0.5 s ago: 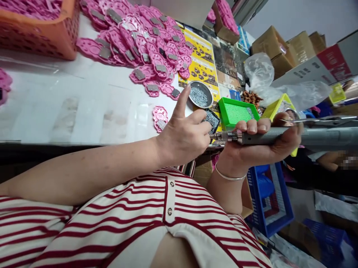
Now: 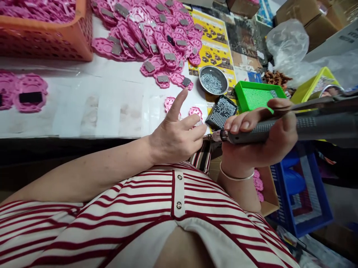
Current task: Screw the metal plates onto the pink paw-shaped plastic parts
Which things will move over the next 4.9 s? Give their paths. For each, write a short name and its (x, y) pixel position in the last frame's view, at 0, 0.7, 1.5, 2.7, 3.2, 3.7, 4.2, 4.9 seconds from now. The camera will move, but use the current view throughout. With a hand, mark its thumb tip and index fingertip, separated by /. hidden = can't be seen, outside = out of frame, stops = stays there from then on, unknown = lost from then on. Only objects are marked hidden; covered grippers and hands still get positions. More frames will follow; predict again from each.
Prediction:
grey electric screwdriver: (288, 125) (275, 127) (274, 149) (269, 149) (270, 145) (286, 149) (271, 137) (261, 130)
pink paw-shaped part with metal plate: (195, 116) (195, 116) (195, 116) (195, 116) (195, 116) (196, 120) (177, 67) (164, 64)
pink paw-shaped part with metal plate: (171, 106) (171, 106) (171, 106) (171, 106) (171, 106) (171, 106) (171, 106) (190, 123)
left hand: (202, 136)/(197, 140) (197, 145)/(193, 154) (184, 144)/(187, 146) (190, 145)/(187, 146) (192, 144)/(185, 146) (196, 132)/(202, 114) (184, 82)/(181, 52) (189, 140)/(191, 123)
right hand: (285, 115)/(270, 105) (252, 116)/(242, 113) (305, 129)/(275, 122) (299, 137)/(271, 122) (267, 125)/(259, 105) (288, 138)/(284, 129) (283, 135)/(280, 120) (271, 122)/(269, 114)

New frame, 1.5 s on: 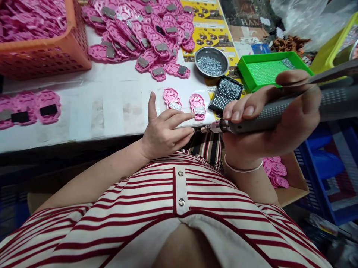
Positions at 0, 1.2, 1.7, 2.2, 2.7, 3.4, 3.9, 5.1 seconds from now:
grey electric screwdriver: (285, 112) (279, 114) (281, 111) (304, 113) (284, 106) (271, 99) (269, 97) (256, 79)
pink paw-shaped part with metal plate: (197, 106) (197, 106) (197, 106) (199, 108) (171, 56) (156, 56) stops
pink paw-shaped part with metal plate: (172, 100) (172, 100) (172, 100) (172, 100) (172, 100) (194, 111) (196, 109) (196, 109)
left hand: (189, 134)/(192, 135) (195, 133)/(193, 135) (198, 132)/(191, 136) (201, 121)/(205, 102) (181, 71)/(173, 39) (195, 130)/(195, 112) (193, 115)/(197, 115) (193, 118)/(197, 117)
right hand: (322, 73)/(283, 79) (316, 87)/(279, 82) (272, 84)/(262, 68) (305, 99)/(298, 90) (299, 100)/(293, 83) (282, 87)/(278, 79) (277, 85)/(274, 78) (235, 78)/(235, 71)

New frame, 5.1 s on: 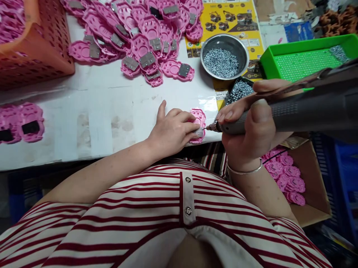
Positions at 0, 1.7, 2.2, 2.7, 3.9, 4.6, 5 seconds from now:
grey electric screwdriver: (291, 110) outside (324, 141) hidden (299, 137) (289, 118) (298, 109)
pink paw-shaped part with metal plate: (197, 125) (204, 126) (203, 125) stops
left hand: (194, 131)/(199, 130) (201, 131)/(202, 129) (204, 138)/(204, 127) (203, 136)/(204, 127) (201, 138)/(203, 121) (201, 136)/(202, 124) (202, 135)/(201, 124)
right hand: (251, 105)/(254, 86) (322, 110)/(321, 94) (250, 124)/(276, 79) unknown

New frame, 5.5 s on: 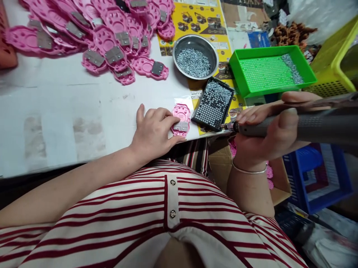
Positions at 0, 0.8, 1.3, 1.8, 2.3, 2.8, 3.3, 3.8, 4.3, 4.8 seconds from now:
grey electric screwdriver: (294, 125) (283, 127) (245, 109) (237, 106) (241, 101) (239, 91) (223, 60) (222, 48) (247, 70) (269, 91)
right hand: (285, 108)/(286, 97) (295, 110)/(293, 97) (203, 120)/(208, 87) (193, 116)/(200, 86) (202, 106)/(205, 81) (198, 103)/(201, 82) (188, 75)/(184, 73) (178, 77)/(176, 78) unknown

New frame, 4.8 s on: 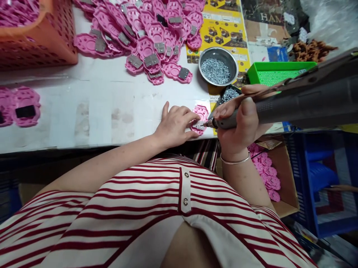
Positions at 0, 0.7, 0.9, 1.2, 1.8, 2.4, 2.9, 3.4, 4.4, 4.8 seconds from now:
grey electric screwdriver: (285, 103) (292, 114) (293, 115) (292, 117) (282, 107) (285, 127) (283, 131) (282, 131) (270, 112) (270, 113)
left hand: (198, 132)/(197, 121) (196, 133)/(195, 125) (196, 132)/(192, 127) (196, 132)/(194, 124) (198, 132)/(198, 119) (200, 137)/(199, 132) (201, 135)/(200, 132) (203, 138)/(201, 132) (202, 135)/(200, 121) (203, 135)/(200, 120)
right hand: (240, 99)/(241, 89) (256, 102)/(257, 94) (262, 104)/(260, 96) (260, 104)/(258, 95) (231, 111)/(233, 95) (290, 118)/(274, 102) (288, 120)/(279, 104) (288, 117)/(278, 104) (234, 111)/(232, 92) unknown

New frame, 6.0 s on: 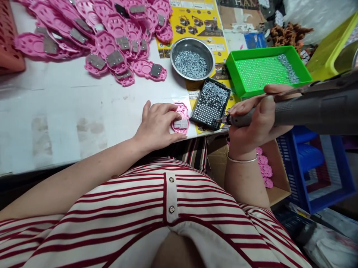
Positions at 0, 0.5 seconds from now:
right hand: (265, 99)/(265, 89) (256, 97)/(257, 86)

